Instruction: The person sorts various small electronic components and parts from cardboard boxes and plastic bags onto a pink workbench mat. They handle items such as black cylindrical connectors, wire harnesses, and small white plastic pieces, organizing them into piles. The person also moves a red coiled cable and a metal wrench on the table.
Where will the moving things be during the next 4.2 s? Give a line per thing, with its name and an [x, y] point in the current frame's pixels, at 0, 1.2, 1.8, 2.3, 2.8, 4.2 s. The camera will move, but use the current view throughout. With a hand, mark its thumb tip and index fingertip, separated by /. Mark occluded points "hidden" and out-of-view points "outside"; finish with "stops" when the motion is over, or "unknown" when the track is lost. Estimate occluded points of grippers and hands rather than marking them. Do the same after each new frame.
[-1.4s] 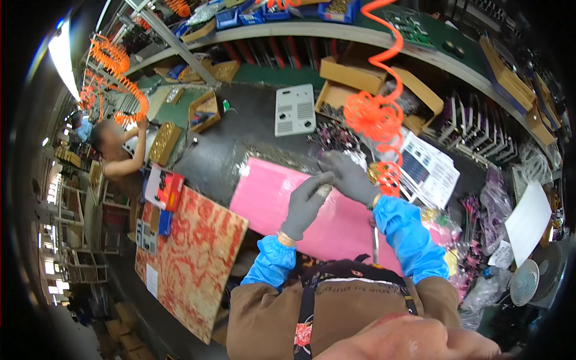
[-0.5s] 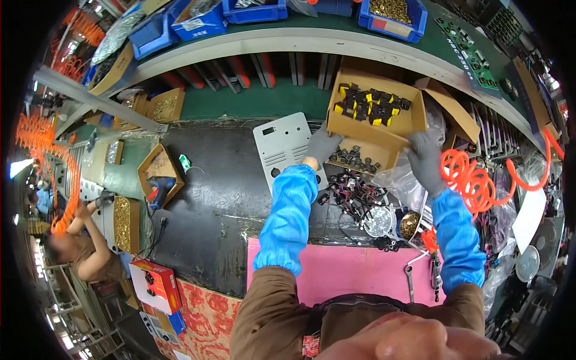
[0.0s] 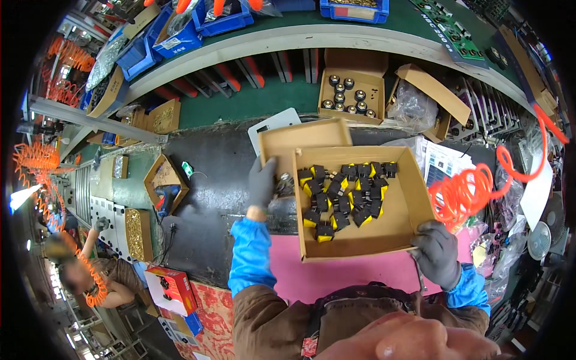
cardboard tray for black and yellow parts: [362, 202] [337, 233] stops
cardboard tray for small black connectors: [292, 148] [244, 206] [248, 222] stops
clear plastic connector bag: [414, 106] [414, 106] [414, 106] [446, 96] [399, 107] [360, 76]
orange coiled air hose: [464, 193] [438, 198] [474, 127] [521, 160] [493, 137] [478, 179]
left hand: [273, 158]/[274, 154] [226, 237]/[232, 223] [223, 250]/[207, 257] [368, 154]/[352, 130] [378, 134]/[367, 118] [326, 60]/[327, 62]
right hand: [412, 251]/[417, 241] [369, 261]/[364, 252] [432, 105]/[434, 98] [468, 96]/[464, 82] [412, 82]/[408, 74] [401, 68]/[391, 73]

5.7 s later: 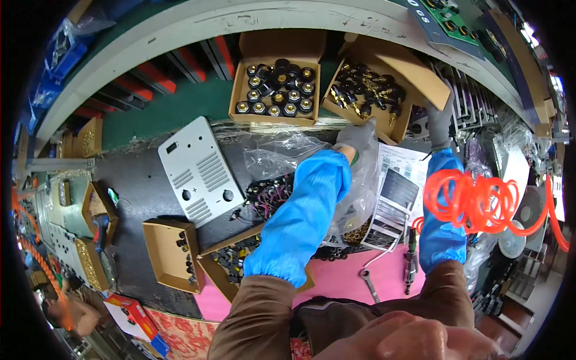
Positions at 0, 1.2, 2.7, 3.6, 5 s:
clear plastic connector bag: [281, 153] [247, 209] [200, 204] [206, 207] [337, 224]
lidded cardboard box of brass-tipped plugs: [373, 92] [341, 173] [369, 147] [379, 140] [379, 140]
lidded cardboard box for round sockets: [275, 88] [275, 88] [275, 88] [265, 148] [431, 207]
orange coiled air hose: [472, 200] [455, 308] [438, 178] [426, 149] [510, 262]
left hand: [372, 118]/[365, 133] [284, 159]/[283, 160] [243, 140]/[235, 136] [221, 165]/[227, 156] [387, 180]/[395, 183]
right hand: [429, 95]/[442, 82] [465, 203]/[471, 191] [412, 160]/[416, 154] [310, 95]/[307, 98] [493, 179]/[489, 173]

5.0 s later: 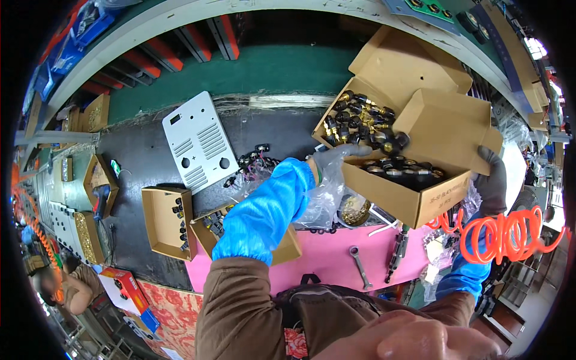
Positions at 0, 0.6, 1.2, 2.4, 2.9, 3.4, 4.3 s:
cardboard tray for small black connectors: [168, 221] [168, 221] [168, 221] [168, 221] [168, 221] [168, 221] [147, 233]
clear plastic connector bag: [324, 193] [325, 196] [335, 192] outside outside [188, 349] [256, 296]
lidded cardboard box for round sockets: [414, 175] [412, 184] [409, 154] [291, 311] [198, 328] [168, 316] [168, 316]
orange coiled air hose: [500, 236] [464, 279] [471, 241] [312, 344] stops
left hand: [372, 151]/[381, 156] [373, 164]/[376, 159] [368, 159]/[376, 155] [209, 346]/[197, 333] outside [213, 337]/[208, 325] [164, 247]/[166, 241]
right hand: [481, 157]/[477, 152] [498, 173]/[487, 157] [483, 144]/[482, 136] [329, 275]/[319, 257] [200, 312]/[198, 294] [224, 339]/[215, 320] [262, 289]/[254, 285]

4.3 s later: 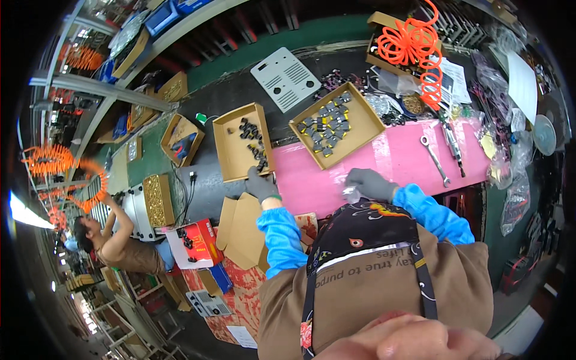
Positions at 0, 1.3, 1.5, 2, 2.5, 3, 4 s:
cardboard tray for black and yellow parts: [337, 125] [337, 125] [337, 125] [337, 125] [337, 125] [337, 125] [355, 99]
cardboard tray for small black connectors: [243, 142] [379, 82] [393, 57] [417, 21] [424, 17] [272, 71] [249, 136]
orange coiled air hose: [409, 43] [477, 28] [471, 37] [454, 9] [442, 7] [444, 12] [446, 26]
left hand: [254, 167]/[256, 164] [350, 90]/[346, 88] [376, 55]/[366, 56] [422, 27]/[396, 13] [424, 37]/[410, 9] [265, 95]/[245, 101] [327, 103]/[315, 107]
right hand: [355, 187]/[347, 184] [440, 43]/[441, 35] [446, 60]/[448, 48] [432, 25]/[431, 21] [430, 26]/[429, 24] [435, 32]/[435, 32] [464, 51]/[465, 52]

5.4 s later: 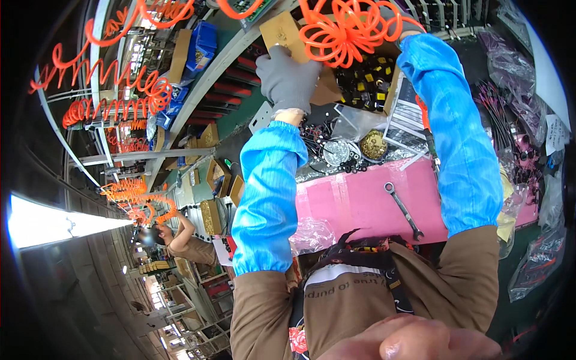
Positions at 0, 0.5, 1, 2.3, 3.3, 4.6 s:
cardboard tray for black and yellow parts: [297, 49] [236, 159] [251, 197] stops
lidded cardboard box of brass-tipped plugs: [364, 79] [341, 94] [340, 82] [341, 76] [318, 61] [334, 32]
orange coiled air hose: [347, 31] [352, 79] [345, 85] stops
left hand: [319, 62]/[282, 54] [221, 185]/[225, 182] [255, 217]/[247, 225] [331, 79]/[339, 80] [307, 78]/[319, 76] [265, 157]/[273, 150]
right hand: [392, 32]/[393, 28] [374, 52]/[374, 44] [383, 96]/[384, 92] [387, 88]/[387, 83] [367, 64]/[368, 57] [333, 210]/[331, 198]

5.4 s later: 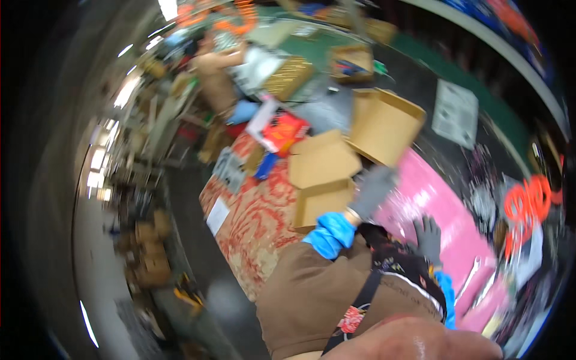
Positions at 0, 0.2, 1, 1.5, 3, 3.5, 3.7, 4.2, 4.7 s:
clear plastic connector bag: [396, 209] [378, 192] [418, 215] [442, 240] [427, 247] [448, 242] [453, 235] [448, 231] [465, 235]
left hand: [395, 181]/[395, 171] [402, 228]/[405, 204] [415, 223]/[415, 219] [460, 256]/[458, 252] [438, 245]/[437, 244] [442, 281]/[462, 258] [449, 271]/[463, 246] [427, 241]/[429, 236] [465, 272]/[474, 261]
right hand: [410, 244]/[417, 220] [417, 236]/[419, 216] [427, 252]/[436, 232] [451, 257]/[450, 253] [437, 269]/[440, 265] [447, 258]/[447, 253] [451, 250]/[450, 244] [462, 254]/[461, 246] [466, 255]/[467, 245]

